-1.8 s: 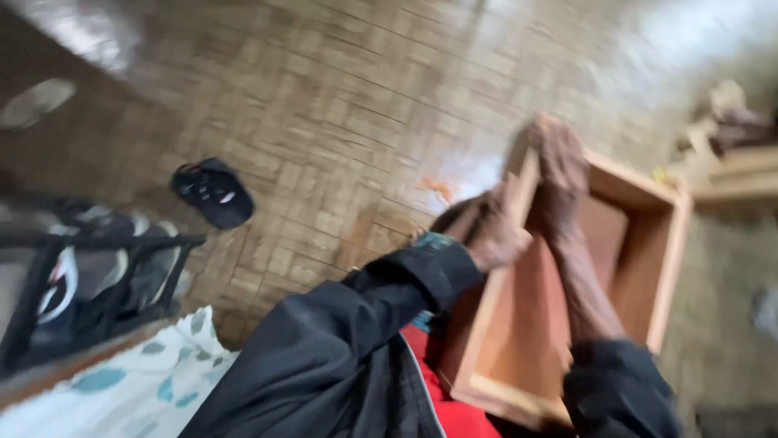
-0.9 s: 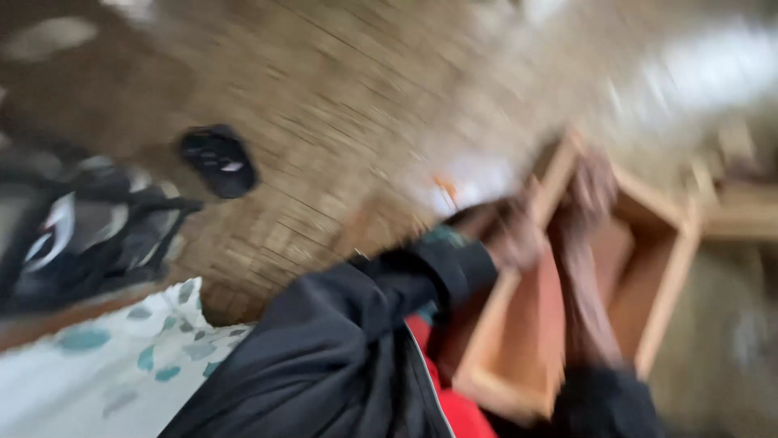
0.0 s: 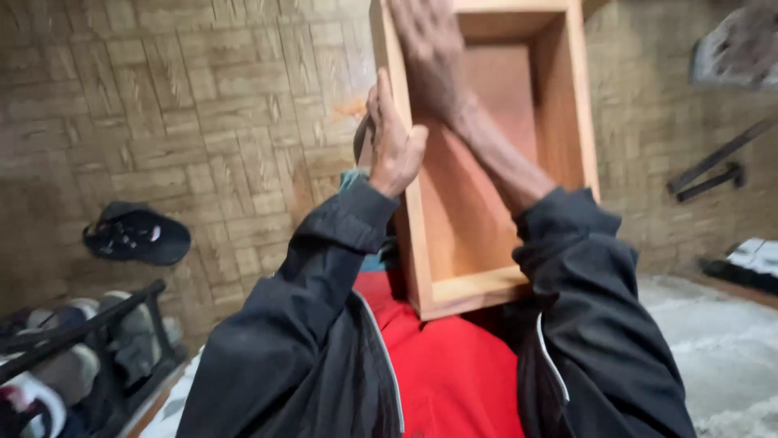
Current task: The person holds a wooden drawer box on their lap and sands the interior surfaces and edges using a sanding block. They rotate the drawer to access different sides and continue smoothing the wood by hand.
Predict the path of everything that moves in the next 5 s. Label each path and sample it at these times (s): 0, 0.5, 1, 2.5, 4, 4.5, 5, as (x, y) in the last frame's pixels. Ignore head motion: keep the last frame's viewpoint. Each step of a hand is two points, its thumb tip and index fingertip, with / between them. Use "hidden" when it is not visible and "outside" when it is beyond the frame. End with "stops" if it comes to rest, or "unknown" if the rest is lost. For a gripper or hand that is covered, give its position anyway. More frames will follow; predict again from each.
wooden drawer box: (486, 152) (482, 164) (480, 158) (485, 154) (487, 180) stops
reddish sanding block: hidden hidden outside (560, 9) (548, 5) stops
left hand: (414, 133)/(379, 73) (412, 138)/(375, 80) (403, 125)/(363, 44) (401, 48)/outside (408, 69)/outside stops
right hand: (392, 34)/outside (395, 42)/(383, 2) outside (569, 23)/(559, 0) (556, 20)/outside (549, 23)/outside (548, 24)/outside

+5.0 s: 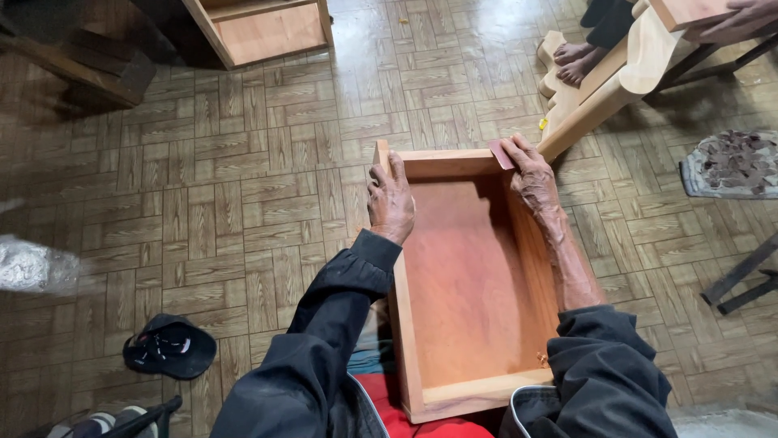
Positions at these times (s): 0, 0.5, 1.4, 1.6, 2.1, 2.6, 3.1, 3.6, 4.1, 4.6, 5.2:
wooden drawer box: (474, 280) (473, 276) (472, 276) (472, 272) (469, 267) (466, 263) (471, 272) (470, 263) (471, 270) (459, 270) (460, 264)
left hand: (404, 198)/(390, 153) (403, 197)/(389, 152) (401, 198)/(387, 149) (401, 197)/(387, 146) (396, 195)/(385, 148) (405, 198)/(378, 159) (406, 195)/(382, 152) (411, 204)/(378, 172) (410, 294)/(378, 235) (404, 272)/(381, 222) (407, 266)/(382, 228)
right hand: (512, 164)/(501, 141) (515, 165)/(500, 139) (513, 162)/(502, 137) (512, 162)/(501, 137) (526, 171)/(517, 144) (513, 168)/(500, 143) (505, 169)/(494, 145) (497, 157)/(484, 137) (502, 157)/(490, 133) (509, 166)/(496, 143) (502, 163)/(500, 157)

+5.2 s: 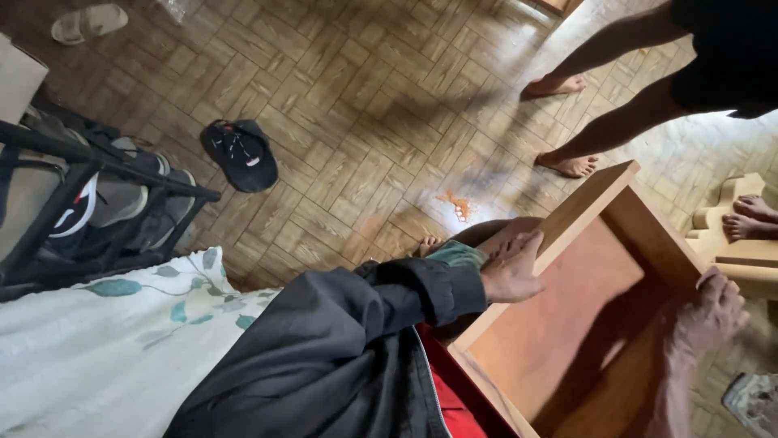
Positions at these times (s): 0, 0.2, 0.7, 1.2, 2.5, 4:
wooden drawer box: (596, 322) (589, 319) (606, 318) (612, 315) (578, 317) (574, 298)
reddish sanding block: hidden hidden (708, 249) (668, 379) (720, 292) outside
left hand: (546, 283)/(542, 232) (569, 323)/(575, 297) (550, 285)/(574, 221) (543, 285)/(570, 241) (487, 407)/(500, 390) (488, 408)/(514, 394)
right hand: (708, 278)/(713, 271) (691, 243)/(689, 236) (689, 267)/(720, 243) (660, 401)/(676, 369) (715, 320)/(722, 284) outside

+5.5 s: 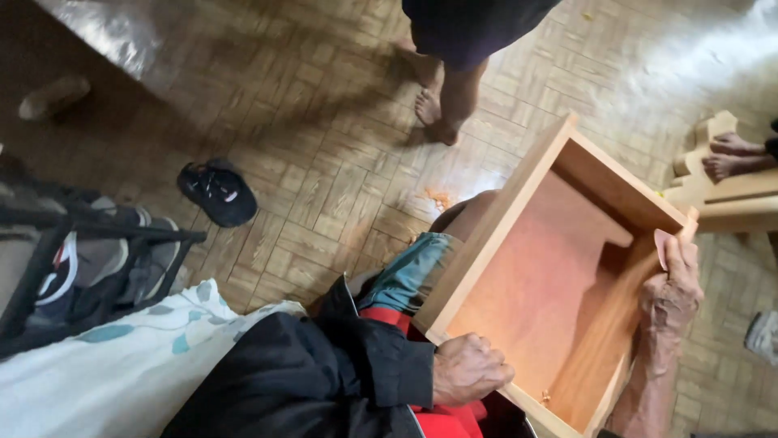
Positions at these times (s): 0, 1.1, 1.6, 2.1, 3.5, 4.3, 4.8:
wooden drawer box: (562, 282) (566, 266) (561, 258) (570, 276) (545, 268) (547, 273) (562, 286)
reddish sanding block: (666, 249) hidden hidden (652, 250) (708, 204) (618, 416) hidden
left hand: (493, 378)/(489, 379) (500, 376)/(491, 378) (494, 374)/(485, 376) (488, 376)/(485, 378) (477, 366)/(485, 361) (500, 381)/(515, 385) (534, 403)/(529, 399)

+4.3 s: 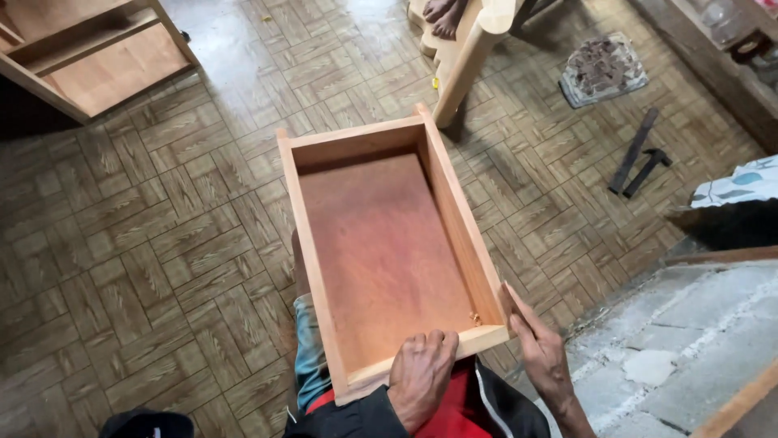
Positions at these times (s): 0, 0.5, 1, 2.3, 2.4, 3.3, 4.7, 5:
reddish sanding block: (508, 299) hidden hidden hidden hidden hidden (499, 161) (496, 248)
left hand: (438, 357)/(448, 347) (467, 348)/(463, 348) (450, 353)/(454, 342) (441, 355)/(447, 343) (444, 355)/(449, 343) (449, 358)/(450, 343) (440, 375)/(434, 358) (398, 366)/(384, 328)
right hand: (515, 316)/(509, 286) (456, 184)/(454, 159) (483, 307)/(478, 277) (465, 220)/(460, 196) (468, 232)/(464, 208) (451, 199)/(433, 174) (516, 149)/(506, 156) (503, 243)/(496, 232)

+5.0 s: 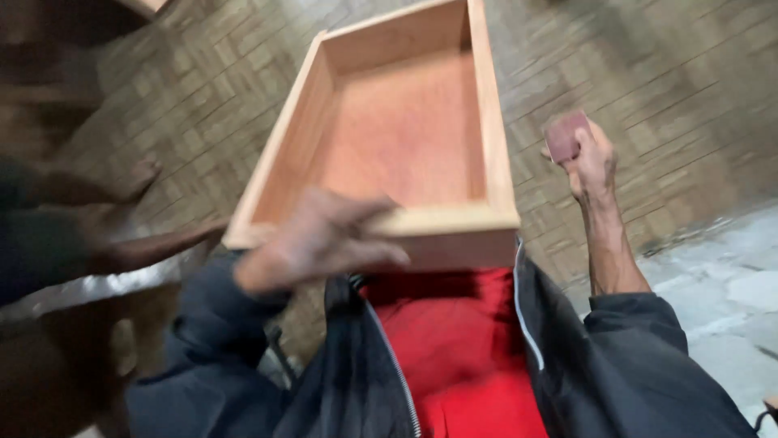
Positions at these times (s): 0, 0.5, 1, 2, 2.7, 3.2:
wooden drawer box: (389, 140) (337, 134) (296, 166) (292, 123) (355, 106) (372, 107)
reddish sanding block: (566, 136) (576, 173) (557, 168) (548, 110) (458, 151) (312, 219)
left hand: (400, 262)/(392, 222) (286, 244)/(269, 203) (283, 260)/(261, 228) (234, 262)/(227, 189) (223, 224)/(210, 187) (197, 257)/(228, 205)
right hand: (576, 129)/(570, 115) (584, 168)/(578, 159) (559, 170)/(556, 159) (552, 110)/(555, 87) (557, 68)/(533, 19) (343, 266)/(298, 240)

